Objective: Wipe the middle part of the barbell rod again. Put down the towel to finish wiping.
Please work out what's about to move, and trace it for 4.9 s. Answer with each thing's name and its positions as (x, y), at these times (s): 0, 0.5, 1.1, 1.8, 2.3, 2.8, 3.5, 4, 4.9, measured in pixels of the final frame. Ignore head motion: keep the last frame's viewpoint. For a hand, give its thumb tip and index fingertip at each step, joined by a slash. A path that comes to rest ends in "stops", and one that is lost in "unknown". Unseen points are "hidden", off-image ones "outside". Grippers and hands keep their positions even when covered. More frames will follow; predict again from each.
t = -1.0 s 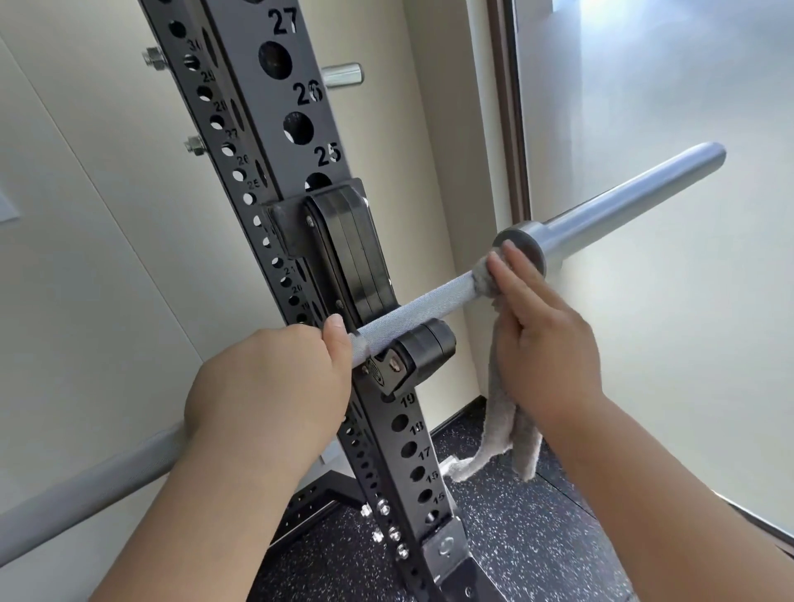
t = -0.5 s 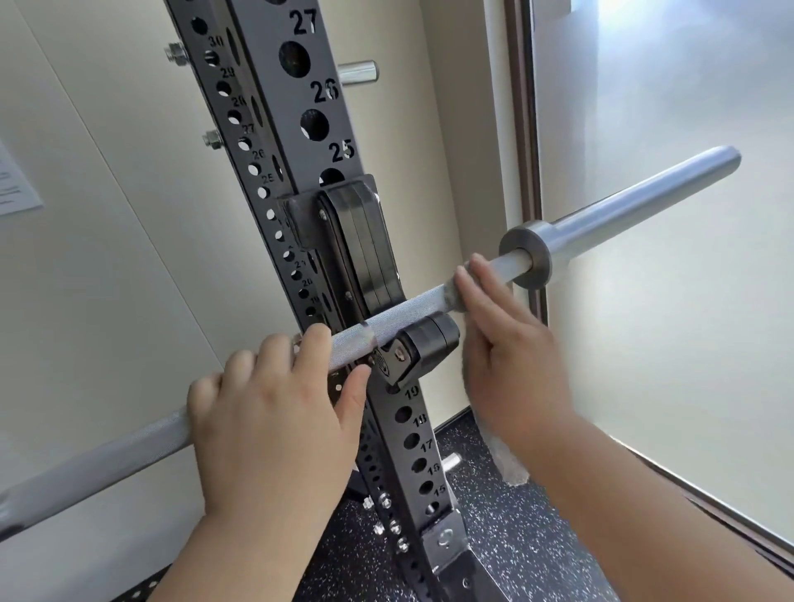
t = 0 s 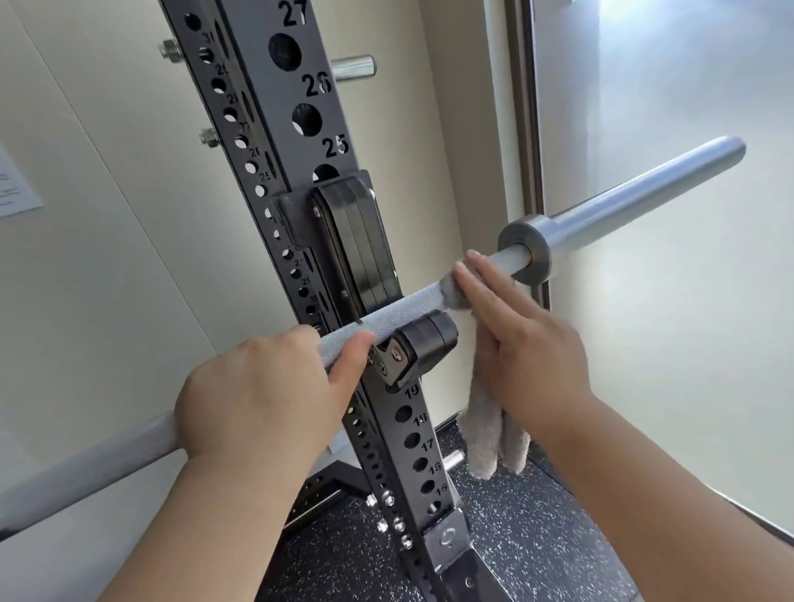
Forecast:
gray towel: (485, 400) (508, 411) (491, 403) (496, 408) (455, 293) (441, 481) outside outside hidden
left hand: (365, 327)/(300, 383) (363, 327)/(301, 373) (363, 356)/(300, 375) (369, 329)/(301, 379) (372, 330)/(302, 381) (357, 383)/(300, 360) outside outside unknown
right hand: (491, 318)/(461, 269) (502, 308)/(494, 254) (506, 314)/(494, 253) (502, 313)/(496, 248) (468, 355)/(445, 289) (452, 406)/(430, 376) (221, 586)/(210, 561) outside unknown

